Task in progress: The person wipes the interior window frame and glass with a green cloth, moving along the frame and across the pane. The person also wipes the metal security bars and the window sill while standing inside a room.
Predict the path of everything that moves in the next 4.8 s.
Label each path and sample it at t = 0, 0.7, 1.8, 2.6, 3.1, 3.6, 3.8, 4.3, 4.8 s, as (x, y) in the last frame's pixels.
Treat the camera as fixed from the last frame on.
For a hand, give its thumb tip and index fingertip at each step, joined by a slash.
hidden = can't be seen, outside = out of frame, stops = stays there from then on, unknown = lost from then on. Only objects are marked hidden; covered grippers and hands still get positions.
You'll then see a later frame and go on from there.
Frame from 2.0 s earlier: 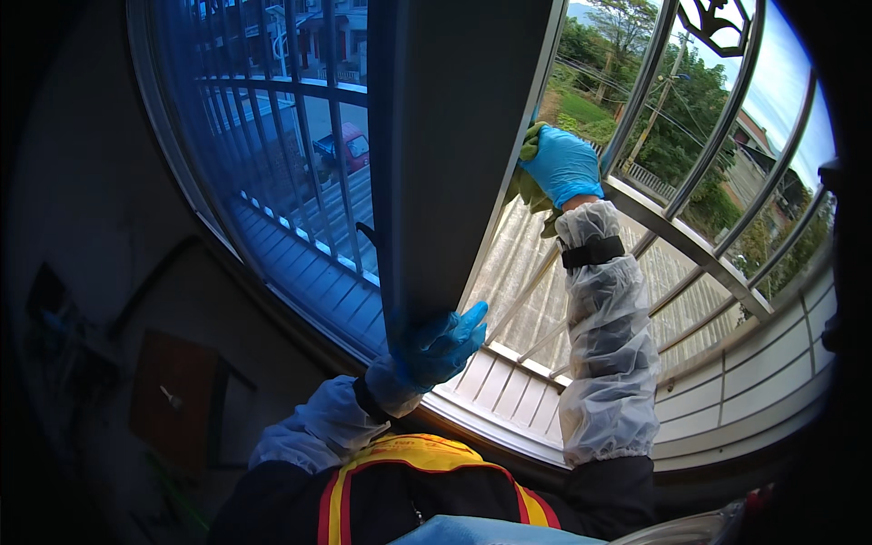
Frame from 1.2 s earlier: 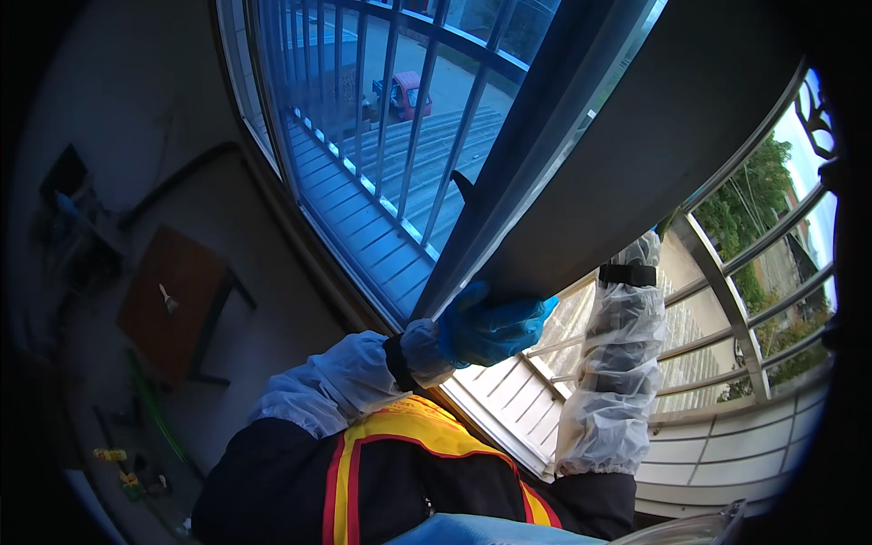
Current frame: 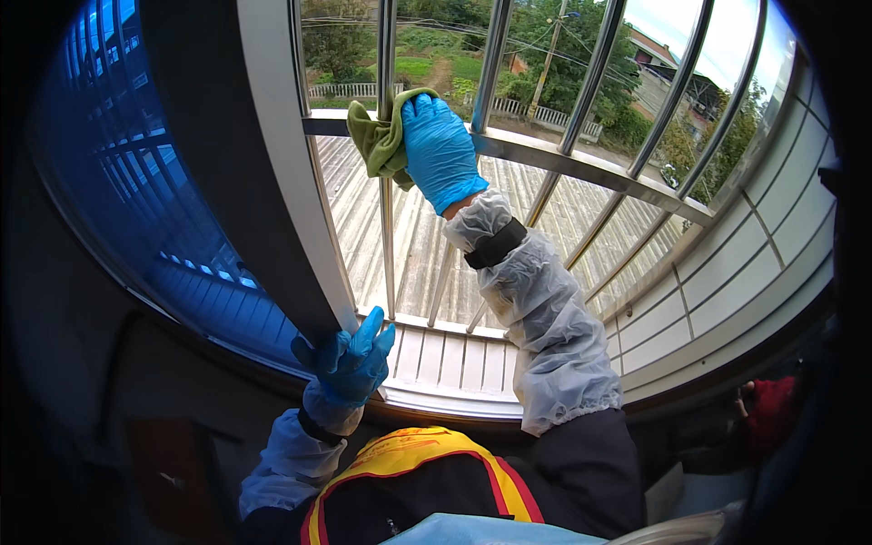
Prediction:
green cleaning cloth: (384, 136) (309, 127) (450, 86) (564, 193) (482, 169) (467, 170) (457, 163) (499, 178) (474, 160)
left hand: (303, 337)/(334, 358) (312, 341)/(325, 357) (324, 324)/(331, 327) (329, 342)/(353, 325) (348, 348)/(339, 350) (379, 350)/(386, 341) (383, 359)/(387, 347) (375, 354)/(378, 342) (376, 350)/(382, 338)
right hand: (414, 130)/(410, 104) (296, 146)/(273, 127) (470, 48)/(510, 18) (621, 166)/(613, 151) (481, 155)/(489, 141) (486, 155)/(497, 114) (479, 142)/(500, 103) (526, 163)/(527, 126) (496, 138)/(504, 115)

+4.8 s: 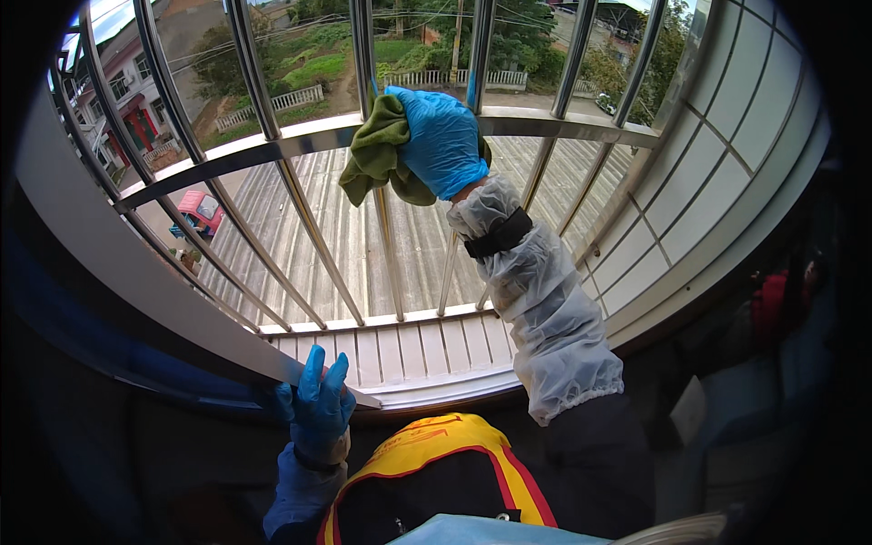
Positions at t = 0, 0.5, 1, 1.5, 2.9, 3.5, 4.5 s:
green cleaning cloth: (379, 150) (488, 189) (402, 129) (332, 25) (404, 145) (487, 192) (483, 211)
left hand: (337, 377)/(340, 362) (337, 380)/(346, 368) (348, 382)/(357, 374) (346, 373)/(348, 361) (352, 381)/(354, 369) (347, 377)/(357, 364) (338, 375)/(348, 362)
right hand: (395, 119)/(398, 93) (527, 195)/(511, 178) (387, 101)/(386, 102) outside (401, 109)/(401, 98) (452, 183)/(467, 155) (495, 164)/(481, 164)

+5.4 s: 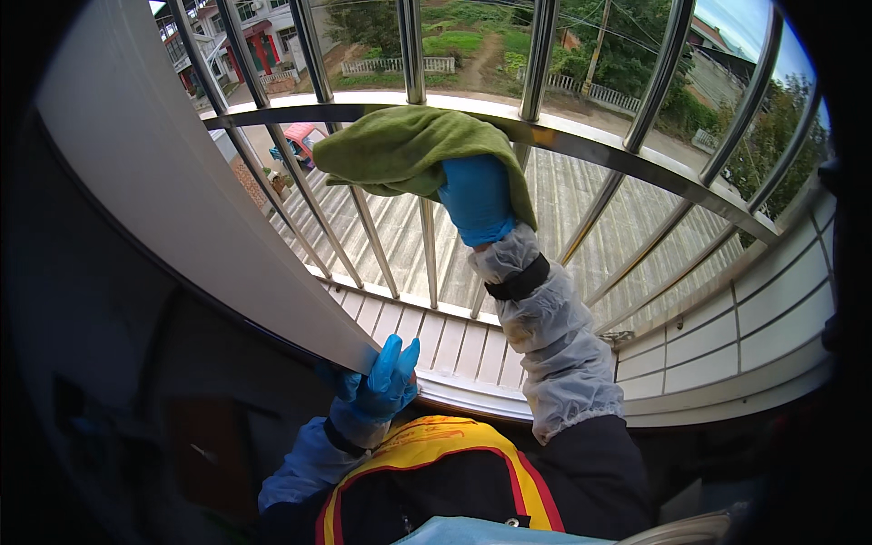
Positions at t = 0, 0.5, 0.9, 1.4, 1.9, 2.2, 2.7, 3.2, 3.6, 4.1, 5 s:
green cleaning cloth: (416, 150) (326, 105) (359, 132) outside (477, 125) (565, 147) (543, 136) (588, 298) (636, 168) (670, 189) (583, 384)
left hand: (402, 361)/(414, 349) (393, 359)/(400, 347) (367, 362)/(376, 348) (394, 354)/(394, 337) (376, 342)/(377, 329) (406, 362)/(415, 351) (407, 373)/(394, 349) (411, 366)/(395, 338) (410, 365)/(400, 338) (410, 370)/(403, 347) (582, 399)/(580, 343)
right hand: (431, 166)/(431, 137) (310, 122)/(312, 95) (405, 120)/(383, 114) unknown

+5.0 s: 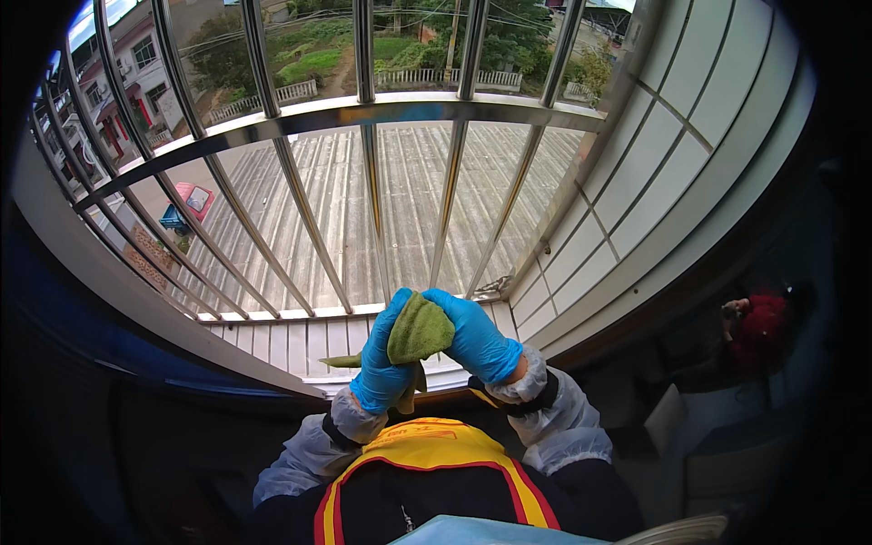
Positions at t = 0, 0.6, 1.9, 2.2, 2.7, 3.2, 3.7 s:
green cleaning cloth: (416, 331) (254, 129) (343, 119) (367, 136) (359, 125) (406, 151) (407, 131)
left hand: (422, 345)/(399, 292) (270, 117)/(260, 122) (341, 27)/(352, 23) (342, 55)/(352, 51) (339, 133)/(344, 104) (419, 90)/(413, 80) (380, 139)/(419, 111)
right hand: (415, 335)/(413, 303) (609, 288)/(636, 276) (652, 304)/(653, 310) (638, 325)/(641, 327) (655, 301)/(657, 305) (650, 306)/(649, 300) (643, 313)/(642, 309)

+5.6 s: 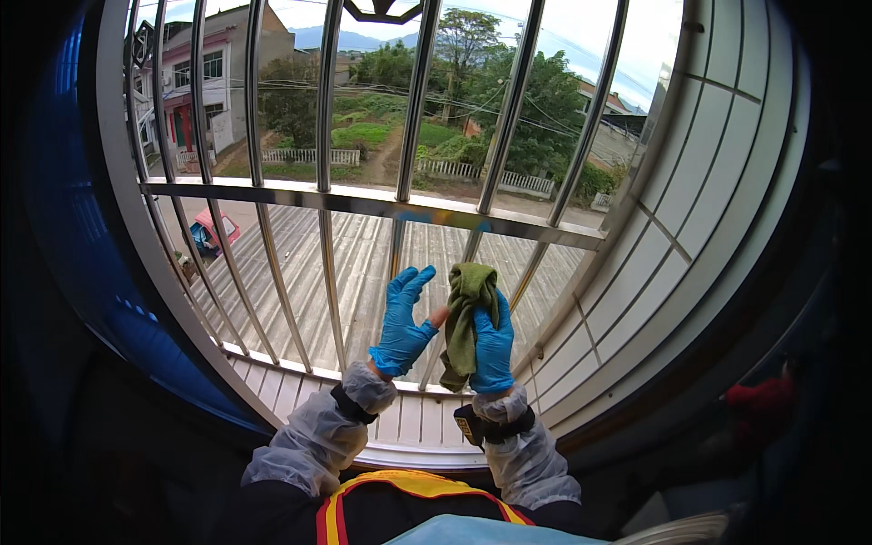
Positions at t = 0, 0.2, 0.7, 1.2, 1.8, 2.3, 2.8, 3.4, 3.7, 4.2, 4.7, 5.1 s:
green cleaning cloth: (466, 313) (477, 67) (380, 20) (495, 51) (472, 172) (460, 206) (461, 229) (504, 260) (507, 259) (518, 265) (481, 443) outside
left hand: (456, 327)/(431, 272) (411, 308)/(388, 275) (404, 303)/(398, 298) (404, 302)/(396, 299) (403, 301)/(396, 299) (398, 300)/(389, 299) (398, 301)/(388, 299) (398, 303)/(389, 301) (399, 301)/(389, 298) (400, 301)/(392, 301) (398, 298)/(387, 298) (387, 280)/(369, 275)
right hand: (478, 313)/(488, 288) (485, 83)/(502, 52) (390, 28)/(386, 2) (501, 13)/outside (464, 180)/(465, 162) (468, 228)/(466, 213) (467, 246)/(471, 227) (502, 206)/(507, 195) (502, 205)/(504, 199) (530, 201)/(537, 204) (504, 420)/(511, 414) outside

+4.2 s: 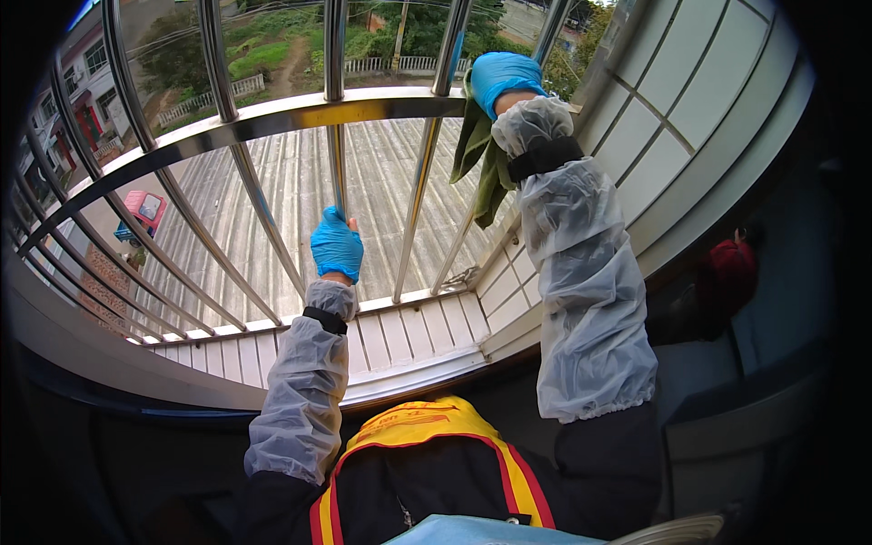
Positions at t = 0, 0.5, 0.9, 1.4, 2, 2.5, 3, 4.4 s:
green cleaning cloth: (480, 150) (486, 352) (517, 495) (556, 482) (578, 478) (578, 475) (572, 471) (373, 141)
left hand: (351, 219)/(342, 222) (348, 216)/(335, 219) (329, 199)/(307, 200) (301, 245)/(288, 236) (426, 376)/(422, 378) (428, 394)/(424, 395) (418, 395)/(416, 396) (353, 200)/(344, 200)
right hand: (484, 76)/(490, 79) (503, 323)/(506, 313) (528, 484)/(529, 486) (568, 478)/(567, 480) (591, 468)/(586, 473) (589, 465)/(584, 469) (583, 459)/(578, 461) (346, 80)/(358, 85)

